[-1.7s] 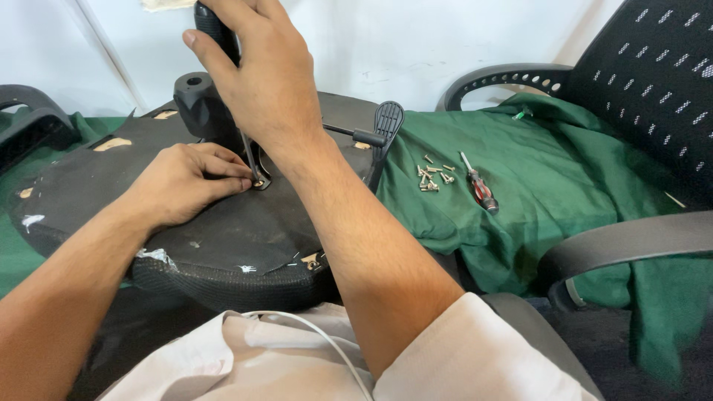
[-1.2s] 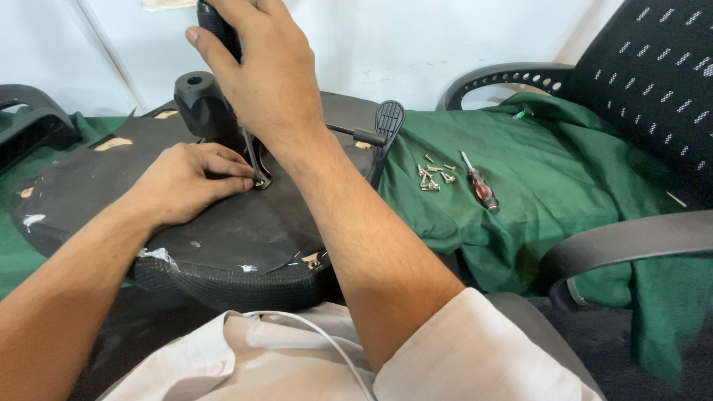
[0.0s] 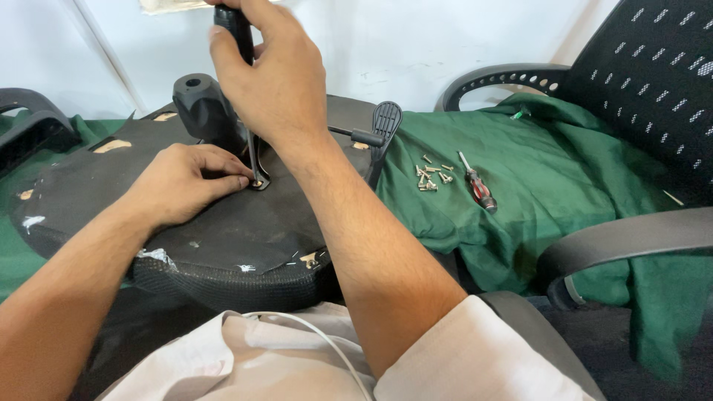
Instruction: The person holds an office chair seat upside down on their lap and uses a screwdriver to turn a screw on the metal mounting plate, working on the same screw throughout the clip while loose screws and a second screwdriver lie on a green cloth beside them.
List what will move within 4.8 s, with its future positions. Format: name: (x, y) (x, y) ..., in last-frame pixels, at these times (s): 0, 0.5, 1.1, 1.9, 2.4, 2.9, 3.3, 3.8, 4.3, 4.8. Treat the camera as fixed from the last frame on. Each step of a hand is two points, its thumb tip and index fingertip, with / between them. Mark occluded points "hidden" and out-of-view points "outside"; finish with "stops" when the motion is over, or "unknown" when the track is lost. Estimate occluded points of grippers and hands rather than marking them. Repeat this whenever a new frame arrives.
right hand: (214, 25)/outside (205, 26)/(209, 2) (216, 46)/(208, 5) (192, 30)/outside (221, 27)/outside (192, 40)/outside (192, 35)/outside (195, 29)/outside (204, 39)/(211, 4) (193, 46)/(202, 2)

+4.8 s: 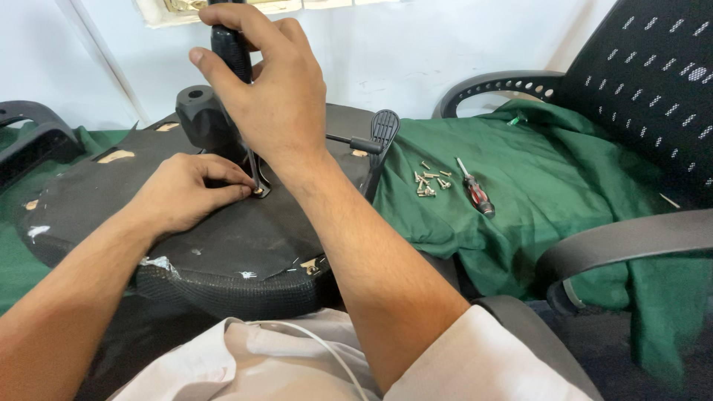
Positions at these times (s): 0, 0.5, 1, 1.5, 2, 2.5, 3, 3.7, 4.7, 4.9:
black-handled screwdriver: (237, 60) (237, 59) (240, 54) (240, 56) (243, 55) (248, 56) (246, 56) (255, 58) (240, 60) (248, 61)
right hand: (199, 60)/(208, 17) (194, 52)/(202, 8) (216, 53)/(209, 8) (222, 57)/(209, 11) (226, 61)/(218, 27) (220, 51)/(222, 10) (217, 46)/(220, 9) (226, 44)/(227, 9) (209, 51)/(210, 12) (226, 53)/(216, 3)

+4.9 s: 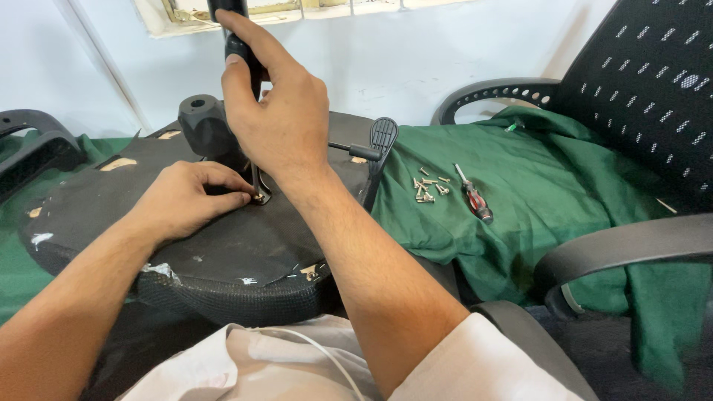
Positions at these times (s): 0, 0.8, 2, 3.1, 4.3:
black-handled screwdriver: (253, 69) (247, 71) (249, 67) (247, 65) (236, 64)
right hand: (232, 61)/(222, 13) (207, 68)/(222, 32) (224, 68)/(228, 25) (210, 61)/(218, 14) (210, 58)/outside

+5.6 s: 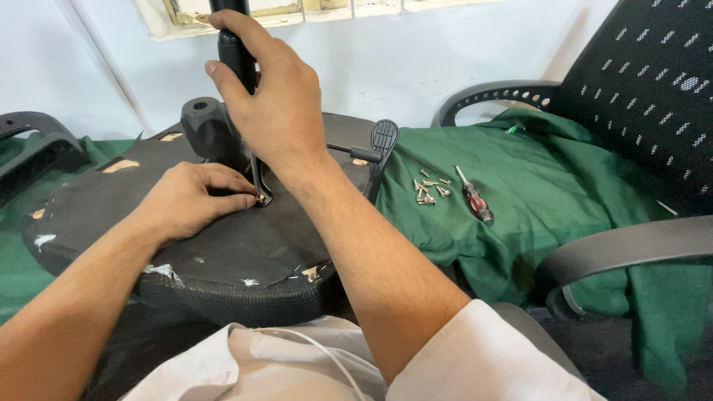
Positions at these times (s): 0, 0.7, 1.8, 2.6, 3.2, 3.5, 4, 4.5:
black-handled screwdriver: (242, 66) (232, 75) (249, 74) (234, 71) (228, 71) (235, 70) (238, 70) (242, 71)
right hand: (208, 63)/(216, 18) (202, 72)/(199, 26) (220, 66)/(228, 23) (195, 70)/(203, 32) (187, 70)/(198, 29) (214, 75)/(207, 33) (211, 65)/(207, 33) (224, 81)/(224, 41)

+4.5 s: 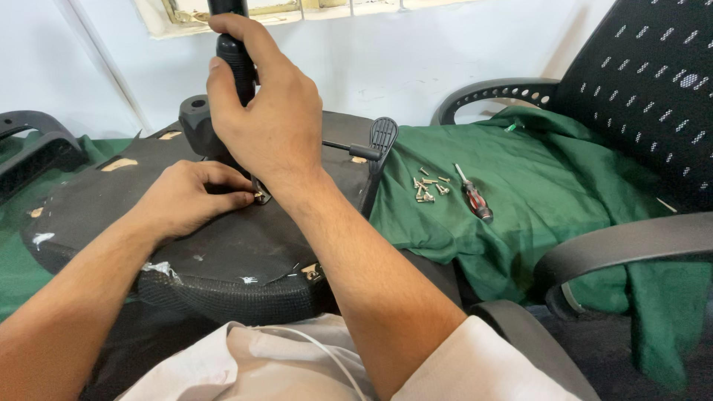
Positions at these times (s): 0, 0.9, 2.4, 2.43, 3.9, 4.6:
right hand: (224, 81)/(224, 41) (212, 72)/(226, 33) (215, 64)/(220, 28) (214, 66)/(220, 28) (209, 62)/(210, 18) (205, 65)/(207, 24)

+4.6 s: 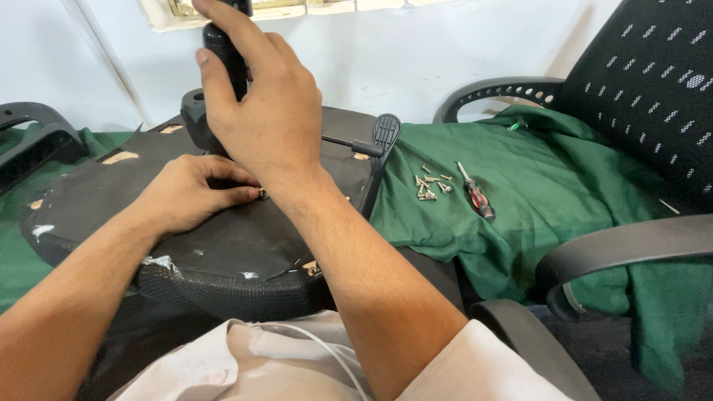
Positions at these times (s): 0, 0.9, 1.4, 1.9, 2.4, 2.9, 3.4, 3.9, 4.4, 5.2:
black-handled screwdriver: (233, 65) (224, 68) (228, 69) (218, 69) (218, 66) (221, 63) (222, 64) (222, 65) (215, 64) (226, 65)
right hand: (202, 59)/(204, 17) (190, 71)/(196, 8) (195, 83)/(205, 18) (191, 83)/(190, 8) (195, 75)/(191, 7) (203, 69)/outside (188, 69)/(193, 17) (195, 68)/(189, 7) (196, 64)/(176, 17) (201, 62)/(194, 10)

